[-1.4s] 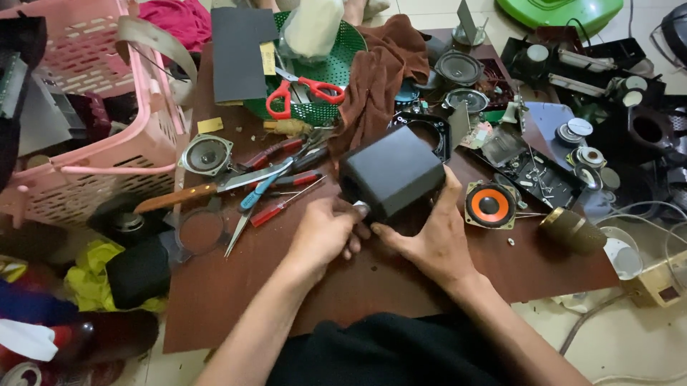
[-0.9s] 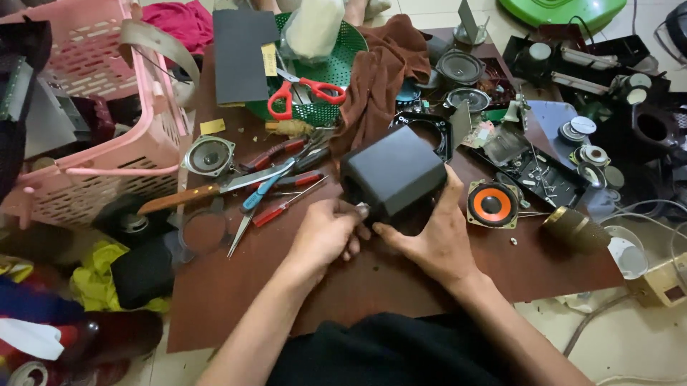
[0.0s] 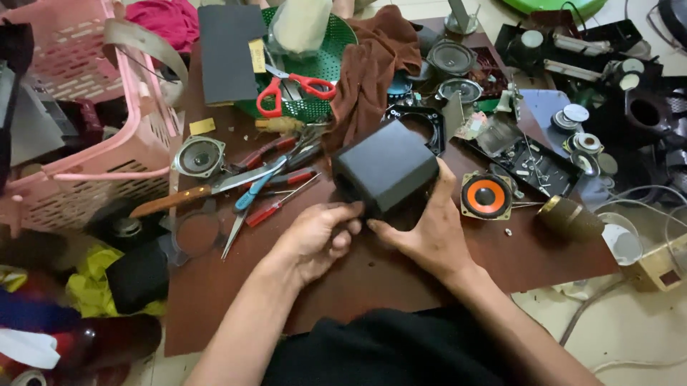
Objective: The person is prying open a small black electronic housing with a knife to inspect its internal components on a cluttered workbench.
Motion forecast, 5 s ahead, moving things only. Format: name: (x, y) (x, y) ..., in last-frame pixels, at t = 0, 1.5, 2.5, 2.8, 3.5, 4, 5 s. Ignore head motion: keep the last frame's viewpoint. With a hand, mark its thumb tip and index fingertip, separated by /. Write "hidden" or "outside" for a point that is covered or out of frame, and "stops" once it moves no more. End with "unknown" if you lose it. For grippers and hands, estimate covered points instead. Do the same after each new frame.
black plastic speaker housing: (385, 168) (384, 177) (382, 176) (380, 175) (379, 174) (378, 173) (374, 179)
left hand: (355, 206)/(358, 212) (358, 219)/(361, 220) (359, 216)/(363, 222) (357, 215)/(361, 217) (357, 219)/(353, 223) (353, 216)/(350, 221) (358, 223)/(360, 226)
right hand: (363, 220)/(432, 148) (373, 234)/(440, 147) (368, 234)/(435, 147) (366, 236)/(431, 148) (368, 233)/(433, 145) (366, 232)/(430, 145) (371, 215)/(406, 136)

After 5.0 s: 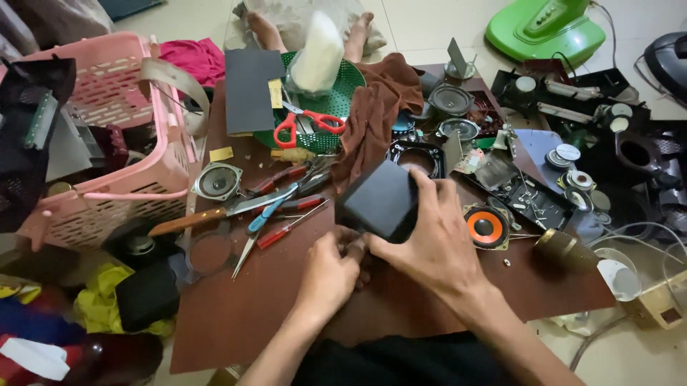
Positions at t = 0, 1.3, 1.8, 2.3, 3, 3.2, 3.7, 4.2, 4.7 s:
black plastic speaker housing: (380, 202) (389, 194) (388, 193) (387, 190) (381, 183) (386, 187) (382, 191) (381, 187) (386, 181)
small metal razor blade: (362, 239) (355, 217) (355, 216) (361, 220) (338, 218) (327, 210) (320, 204) (343, 167) (356, 166)
left hand: (362, 242)/(363, 245) (351, 231)/(351, 216) (353, 223)/(347, 227) (356, 226)/(363, 237) (332, 226)/(337, 224) (324, 222)/(328, 217) (317, 214)/(320, 207) (342, 173)/(341, 167) (355, 166)/(354, 166)
right hand: (375, 236)/(411, 164) (372, 240)/(442, 182) (372, 239)/(442, 180) (372, 236)/(440, 177) (370, 230)/(355, 220) (373, 216)/(439, 158) (413, 235)/(417, 156) (363, 223)/(411, 154) (380, 210)/(406, 156)

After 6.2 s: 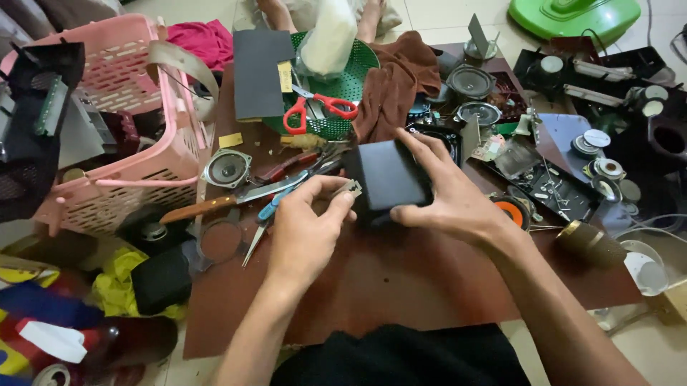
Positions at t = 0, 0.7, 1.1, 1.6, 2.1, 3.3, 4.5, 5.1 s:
black plastic speaker housing: (389, 180) (398, 188) (405, 188) (406, 189) (408, 192) (399, 195) (404, 197) (400, 190)
small metal razor blade: (353, 188) (390, 204) (366, 176) (370, 176) (373, 190) (388, 198) (371, 176) (378, 172)
left hand: (348, 198)/(351, 185) (390, 213)/(386, 212) (361, 184)/(356, 183) (366, 185)/(361, 184) (371, 197)/(370, 196) (391, 206)/(384, 208) (370, 182)/(362, 183) (376, 180)/(374, 179)
right hand: (394, 219)/(393, 128) (376, 225)/(440, 156) (374, 227)/(441, 157) (374, 227)/(442, 158) (373, 230)/(460, 161) (378, 236)/(443, 163) (376, 238)/(446, 161) (369, 238)/(450, 153)

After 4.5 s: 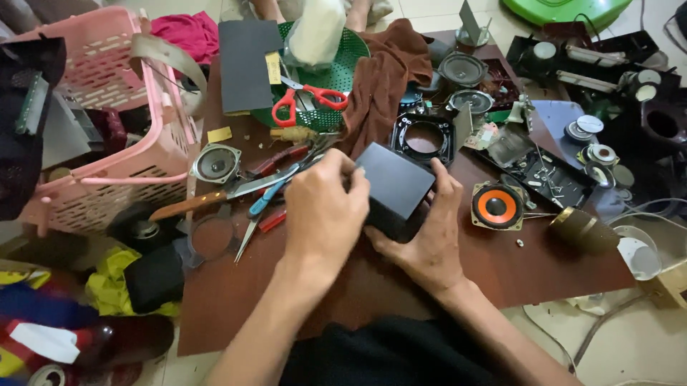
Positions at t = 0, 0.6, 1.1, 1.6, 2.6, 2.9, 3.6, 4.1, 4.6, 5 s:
black plastic speaker housing: (395, 190) (391, 183) (401, 182) (399, 184) (399, 177) (395, 178) (394, 176) stops
small metal razor blade: (361, 169) (367, 165) (351, 179) (348, 167) (342, 162) (340, 161) (347, 200) (343, 178) (336, 160) (340, 197)
left hand: (360, 176)/(352, 176) (365, 173)/(363, 172) (347, 192)/(349, 186) (345, 174)/(347, 173) (340, 171)/(344, 170) (335, 169)/(340, 169) (349, 205)/(345, 208) (343, 185)/(341, 187) (334, 168)/(335, 169) (342, 205)/(342, 205)
right hand: (368, 232)/(437, 153) (360, 233)/(441, 144) (390, 237)/(419, 121) (377, 222)/(446, 160) (363, 214)/(447, 161) (363, 216)/(443, 164) (366, 218)/(440, 164) (364, 210)/(439, 164) (364, 216)/(431, 164) (364, 210)/(434, 164)

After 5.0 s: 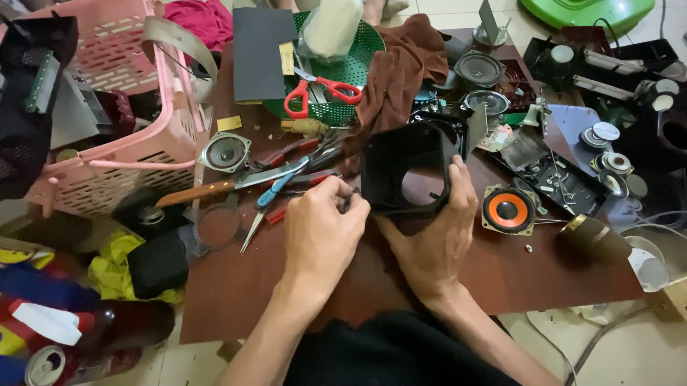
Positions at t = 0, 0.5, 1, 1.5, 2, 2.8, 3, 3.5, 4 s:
small metal razor blade: (354, 194) (353, 153) (359, 189) (361, 139) (366, 188) (356, 166) (349, 159) (347, 155) (343, 159)
left hand: (356, 202)/(355, 202) (355, 155)/(354, 160) (361, 194)/(358, 197) (362, 142)/(358, 148) (365, 198)/(365, 204) (355, 175)/(358, 176) (348, 167)/(349, 169) (344, 162)/(344, 163) (341, 165)/(340, 168)
right hand: (376, 208)/(452, 165) (376, 207)/(452, 164) (380, 208)/(458, 161) (379, 201)/(460, 160) (387, 210)/(453, 150) (378, 224)/(444, 156) (378, 223)/(445, 156) (375, 222)/(444, 153) (370, 223)/(446, 150)

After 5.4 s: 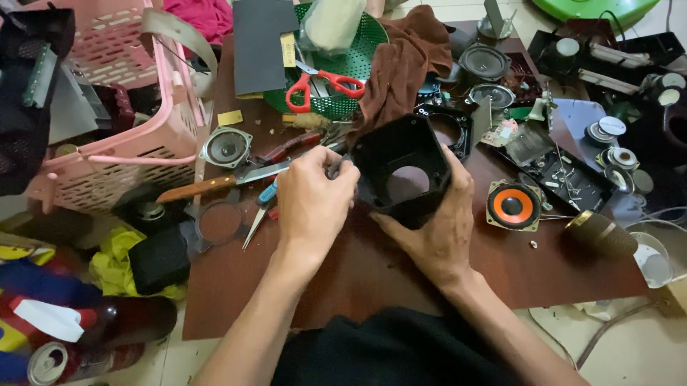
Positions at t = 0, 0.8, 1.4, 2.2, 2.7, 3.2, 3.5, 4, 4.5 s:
black plastic speaker housing: (401, 169) (401, 165) (401, 165) (403, 165) (404, 164) (405, 163) (410, 160) stops
small metal razor blade: (346, 160) (343, 192) (346, 197) (354, 202) (353, 199) (357, 198) (361, 201) (357, 186) (357, 179)
left hand: (347, 168)/(349, 174) (346, 195)/(352, 202) (350, 201)/(354, 207) (353, 205)/(358, 211) (353, 204)/(359, 210) (355, 203)/(359, 212) (361, 205)/(367, 215) (362, 190)/(363, 196) (359, 186)/(361, 193)
right hand: (372, 213)/(446, 149) (377, 203)/(450, 152) (376, 204)/(449, 156) (375, 199)/(443, 161) (379, 202)/(447, 160) (378, 200)/(449, 160) (381, 198)/(459, 155) stops

